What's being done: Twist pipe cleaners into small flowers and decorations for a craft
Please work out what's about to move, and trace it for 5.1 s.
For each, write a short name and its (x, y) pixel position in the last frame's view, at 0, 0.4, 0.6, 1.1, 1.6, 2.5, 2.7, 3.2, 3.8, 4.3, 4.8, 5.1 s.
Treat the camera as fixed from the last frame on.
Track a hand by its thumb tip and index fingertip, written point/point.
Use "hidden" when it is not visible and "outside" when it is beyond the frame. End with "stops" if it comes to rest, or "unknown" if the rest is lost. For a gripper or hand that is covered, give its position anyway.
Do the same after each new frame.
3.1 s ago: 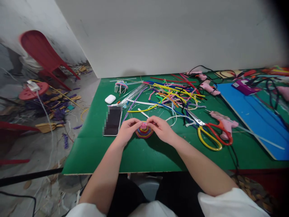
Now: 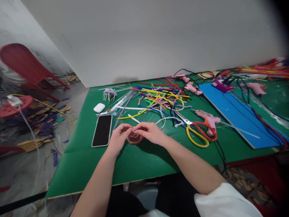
small pink pipe cleaner flower: (134, 129) (124, 129) (126, 126) hidden hidden hidden hidden hidden (126, 122) stops
orange pipe cleaner: hidden (157, 100) (157, 100) (164, 91) (181, 83) hidden hidden hidden hidden hidden hidden hidden
light blue pipe cleaner: hidden hidden hidden hidden hidden (172, 99) (186, 96) (192, 103) (149, 125) (148, 119) (142, 126) (142, 126)
left hand: (133, 129)/(132, 128) (126, 125)/(121, 125) (126, 125)/(122, 124) (128, 127)/(128, 120) (130, 127)/(131, 123) (129, 127)/(130, 123) (129, 127)/(131, 123) (130, 128)/(131, 124) (143, 136)/(142, 131) (149, 128)/(147, 125) (140, 124)/(144, 119) (141, 127)/(146, 116)
right hand: (136, 132)/(133, 132) (168, 104)/(166, 102) (166, 108)/(165, 104) (172, 102)/(170, 101) (182, 97)/(181, 98) (171, 101)/(171, 97) (181, 99)/(184, 95) (193, 100)/(193, 98) (143, 127)/(130, 119) (147, 119)/(147, 122) (143, 120)/(142, 126) (142, 121)/(142, 125)

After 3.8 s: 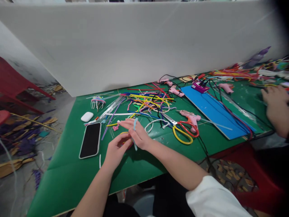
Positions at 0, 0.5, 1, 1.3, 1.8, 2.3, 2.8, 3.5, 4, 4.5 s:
light blue pipe cleaner: (135, 129) (135, 124) (129, 131) (130, 131) (128, 132) (127, 129) (126, 128) (127, 125) (123, 127) (127, 130)
left hand: (131, 140)/(130, 136) (136, 132)/(134, 129) (127, 129)/(131, 124) (129, 132)/(133, 121) (125, 132)/(131, 121) (136, 138)/(135, 123) (131, 135)/(136, 124) (128, 130)/(128, 119) (127, 127)/(123, 120) (126, 130)/(125, 120)
right hand: (129, 131)/(117, 125) (134, 124)/(135, 126) (130, 125)/(130, 131) (130, 126)/(130, 130) (129, 124)/(132, 132) (131, 124)/(132, 126) (129, 129)/(130, 131) (129, 128)/(131, 131) stops

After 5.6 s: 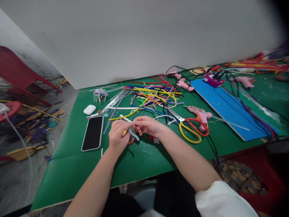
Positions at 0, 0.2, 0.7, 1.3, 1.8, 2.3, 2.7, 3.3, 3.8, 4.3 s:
light blue pipe cleaner: (133, 134) (135, 134) (137, 128) (138, 128) (139, 132) (135, 141) (144, 128) (145, 127) (143, 129) (137, 133)
left hand: (131, 127)/(135, 125) (130, 129)/(136, 125) (128, 125)/(126, 117) (129, 127)/(126, 116) (126, 123)/(121, 114) (127, 124)/(126, 116) (129, 123)/(127, 117) (128, 121)/(126, 119) (126, 120)/(126, 122) (125, 120)/(126, 123)
right hand: (133, 123)/(134, 125) (134, 123)/(136, 127) (135, 119)/(139, 124) (137, 119)/(138, 124) (135, 122)/(137, 126) (131, 135)/(136, 138) (138, 119)/(140, 122) (138, 119)/(140, 123) (136, 121)/(138, 125) (134, 124)/(136, 128)

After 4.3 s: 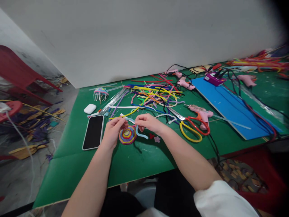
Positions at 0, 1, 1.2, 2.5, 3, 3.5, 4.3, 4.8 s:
light blue pipe cleaner: (137, 131) (143, 134) (140, 134) (123, 128) (141, 136) (141, 136) (139, 132) (120, 127)
left hand: (126, 119)/(126, 122) (136, 129)/(142, 128) (135, 127)/(141, 126) (130, 127)/(133, 125) (143, 134)/(143, 136) (143, 133)/(142, 138) (138, 133)/(141, 136) (125, 125)/(128, 115)
right hand: (135, 123)/(137, 126) (135, 118)/(134, 120) (134, 120)/(133, 122) (155, 73)/(154, 74) (160, 76)/(161, 76) (164, 78)/(162, 79) (158, 86)/(156, 86) (135, 104)/(134, 106)

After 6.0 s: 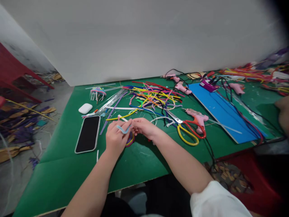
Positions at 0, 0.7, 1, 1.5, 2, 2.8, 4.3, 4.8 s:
light blue pipe cleaner: (124, 130) (117, 125) (117, 125) (117, 124) (127, 132) (117, 121) (123, 120) (122, 121)
left hand: (130, 129)/(132, 121) (128, 124)/(125, 121) (128, 124)/(123, 120) (126, 124)/(120, 116) (125, 130)/(128, 127) (123, 123)/(116, 117) unknown

